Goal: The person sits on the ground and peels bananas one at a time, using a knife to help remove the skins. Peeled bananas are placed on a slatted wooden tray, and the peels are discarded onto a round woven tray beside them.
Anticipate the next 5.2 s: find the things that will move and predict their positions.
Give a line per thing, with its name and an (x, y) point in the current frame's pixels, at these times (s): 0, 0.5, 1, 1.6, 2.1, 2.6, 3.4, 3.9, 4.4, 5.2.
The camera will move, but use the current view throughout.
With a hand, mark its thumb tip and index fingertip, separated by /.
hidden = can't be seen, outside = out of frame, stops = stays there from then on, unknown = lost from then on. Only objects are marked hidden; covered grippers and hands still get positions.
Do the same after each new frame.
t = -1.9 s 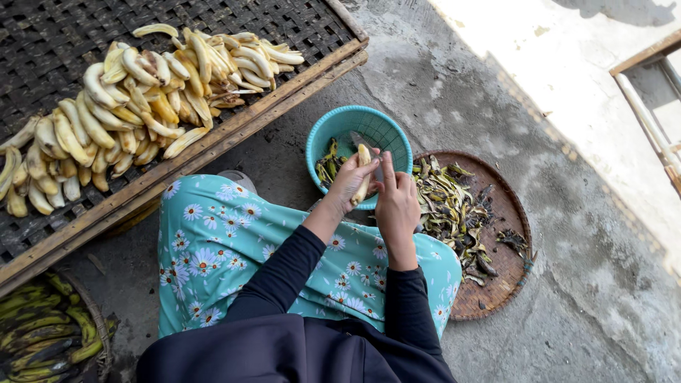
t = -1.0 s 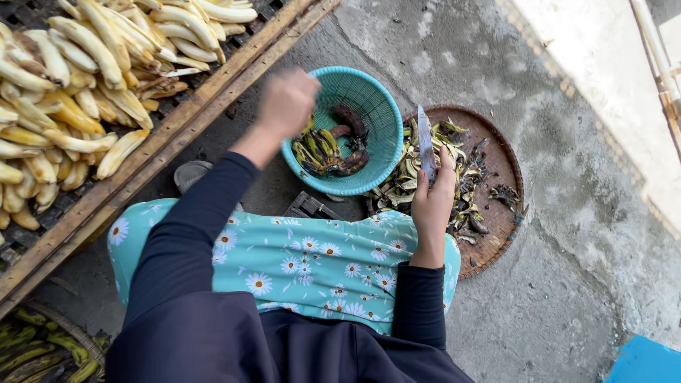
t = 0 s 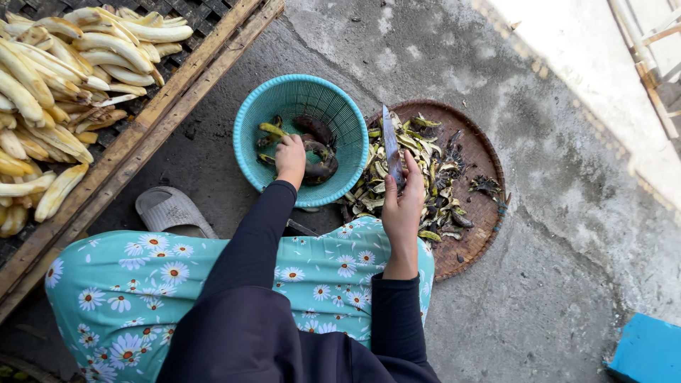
kitchen knife: (392, 151) (377, 152) (334, 139) (347, 149) (328, 158) (327, 148) (349, 153) (362, 156) (342, 156) (371, 161)
bunch of small dark bananas: (289, 147) (315, 155) (315, 160) (300, 144) (307, 150) (302, 152) (335, 169) (342, 169) hidden hidden
small banana: hidden hidden hidden hidden hidden hidden hidden hidden (304, 143) (337, 170)
left hand: (295, 141)/(288, 129) (311, 154)/(318, 144) (326, 158)/(333, 139) (300, 135)/(293, 119) (314, 136)/(306, 121) (305, 127)/(303, 118) (355, 140)/(343, 105) (304, 148)/(315, 152) (312, 151)/(303, 125) (339, 179)/(354, 163)
right hand: (388, 176)/(408, 153) (366, 178)/(387, 150) (334, 166)/(343, 139) (323, 164)/(343, 137) (318, 167)/(321, 154) (303, 178)/(321, 136) (321, 164)/(329, 150) (326, 162)/(341, 148) (344, 174)/(354, 141) (371, 188)/(367, 171)

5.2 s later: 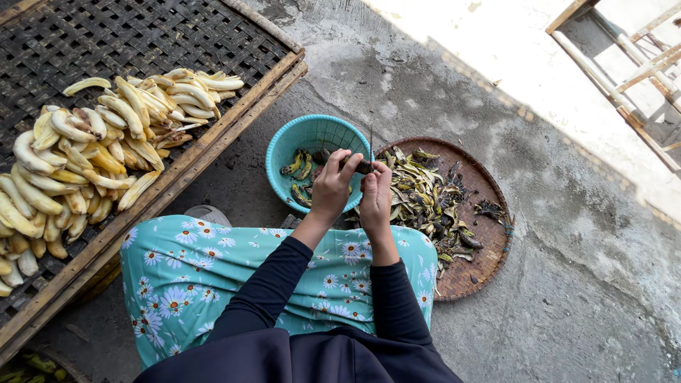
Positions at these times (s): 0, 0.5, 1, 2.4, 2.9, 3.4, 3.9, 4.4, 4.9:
kitchen knife: (371, 154) (408, 186) (432, 186) (385, 181) (432, 184) (386, 169) (379, 179) (451, 171) (325, 189)
small banana: (346, 162) (349, 137) (347, 139) (348, 158) (363, 190) (363, 182) (361, 186) (345, 175) (310, 159)
left hand: (348, 172)/(358, 153) (352, 138)/(342, 119) (350, 143)/(335, 121) (347, 164)/(354, 144) (361, 189)/(367, 177) (362, 179)/(364, 171) (357, 172)/(361, 170) (334, 166)/(340, 156) (287, 136)/(300, 130)
right hand: (372, 174)/(369, 164) (422, 179)/(403, 178) (448, 181)/(438, 171) (381, 188)/(382, 165) (429, 177)/(433, 175) (375, 178)/(372, 175) (373, 179)/(373, 180) (428, 175)/(434, 178) (332, 195)/(329, 168)

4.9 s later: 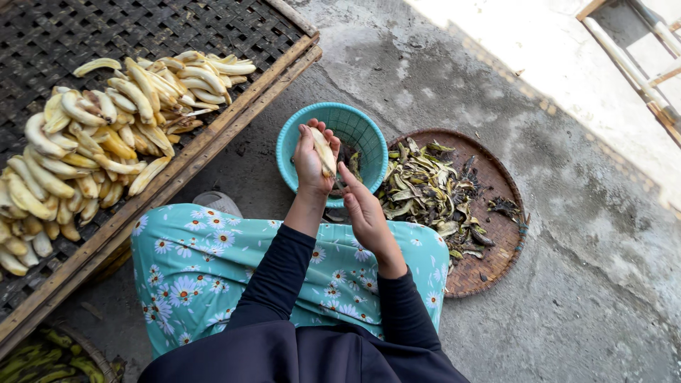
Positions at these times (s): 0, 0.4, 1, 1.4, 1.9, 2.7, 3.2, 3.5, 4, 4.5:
kitchen knife: (338, 185) (318, 181) (320, 172) (320, 152) (363, 146) (391, 146) (399, 197) (402, 186) (377, 144) (390, 164)
small banana: (322, 151) (312, 150) (326, 166) (332, 179) (247, 146) hidden hidden hidden hidden hidden
small dark-skinned banana: hidden hidden hidden hidden hidden (321, 143) (337, 145) (340, 143) (374, 140) (359, 141)
left hand: (300, 126)/(314, 121) (282, 125)/(298, 121) (304, 135)/(319, 138) (312, 152)/(335, 145) (235, 125)/(238, 126) (179, 89)/(181, 86) (345, 154)/(331, 152) (347, 147)/(335, 150) (366, 134)/(374, 134) (363, 155)/(362, 137)
right hand: (346, 192)/(343, 163) (331, 198)/(328, 168) (338, 193)/(335, 163) (343, 186)/(340, 159) (367, 166)/(378, 135) (390, 168)/(409, 145) (406, 168)/(416, 160) (404, 164)/(412, 155) (382, 163)/(401, 135) (388, 176)/(392, 148)

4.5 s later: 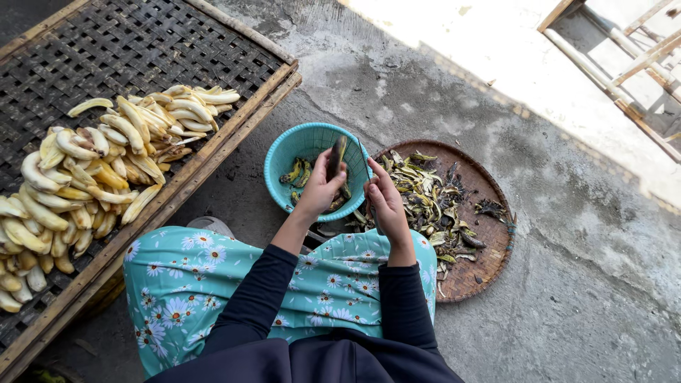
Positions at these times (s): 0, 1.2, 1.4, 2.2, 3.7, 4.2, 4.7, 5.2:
kitchen knife: (368, 176) (369, 184) (389, 182) (333, 194) (375, 179) (377, 177) (369, 177) (444, 184)
small dark-skinned banana: (336, 156) (329, 166) (318, 161) (337, 169) (354, 186) (352, 190) (345, 189) (315, 172)
left hand: (343, 169)/(342, 153) (326, 173)/(329, 155) (302, 161)/(313, 145) (322, 164)/(342, 163) (364, 200)/(354, 182) (348, 185)/(354, 184) (328, 177)/(338, 175) (318, 162)/(311, 159)
right hand: (368, 187)/(369, 160) (380, 178)/(364, 185) (396, 174)/(387, 182) (350, 210)/(343, 181) (357, 187)/(363, 177) (364, 184)/(362, 181) (356, 183)/(356, 182) (421, 176)/(432, 170)

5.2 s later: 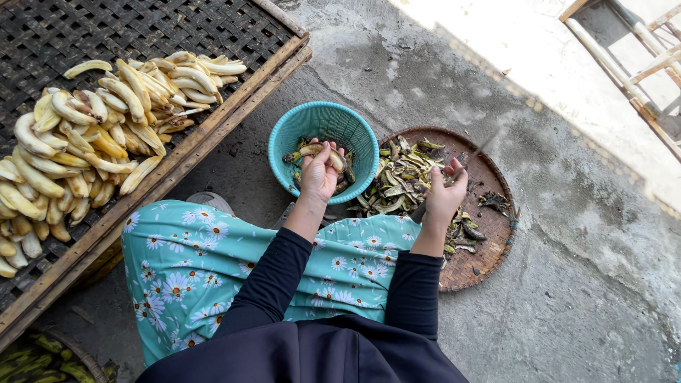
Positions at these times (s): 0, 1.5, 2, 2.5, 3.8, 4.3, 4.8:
kitchen knife: (455, 176) (435, 162) (393, 167) (377, 154) (314, 175) (319, 172) (321, 159)
small dark-skinned banana: (322, 154) (355, 176) (366, 171) (352, 163) (312, 149) (324, 163) (329, 169)
left hand: (324, 144)/(317, 141) (353, 171)/(366, 171) (365, 186)/(370, 173) (334, 153)/(337, 148) (289, 122)/(303, 115) (311, 134)/(324, 129) (317, 142)/(329, 138)
right hand: (432, 166)/(444, 160) (423, 163)/(423, 160) (385, 164)/(381, 170) (352, 171)/(361, 160) (328, 191)/(324, 167) (335, 190)/(335, 156) (340, 184)/(336, 152)

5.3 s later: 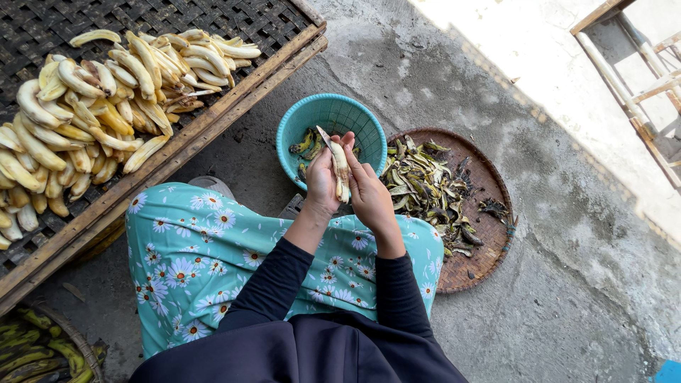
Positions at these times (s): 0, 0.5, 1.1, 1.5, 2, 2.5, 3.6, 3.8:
kitchen knife: (331, 148) (342, 137) (389, 137) (407, 151) (422, 178) (398, 145) (408, 161) (431, 167)
small dark-skinned banana: (340, 170) (326, 160) (212, 84) (202, 109) stops
small green-brown banana: hidden hidden (348, 153) (348, 153) (356, 151) (380, 121) (386, 146) (378, 134)
left hand: (326, 145)/(337, 139) (318, 139)/(334, 128) (224, 91)/(223, 82) (286, 111)/(292, 103) (358, 172)/(361, 166) (376, 139)/(383, 130) (377, 148)/(386, 137) (358, 131)/(372, 122)
right hand: (349, 177)/(347, 148) (360, 162)/(356, 133) (386, 160)/(399, 139) (403, 160)/(412, 146) (422, 167)/(417, 160) (399, 147)/(411, 131) (418, 157)/(403, 164) (440, 162)/(425, 167)

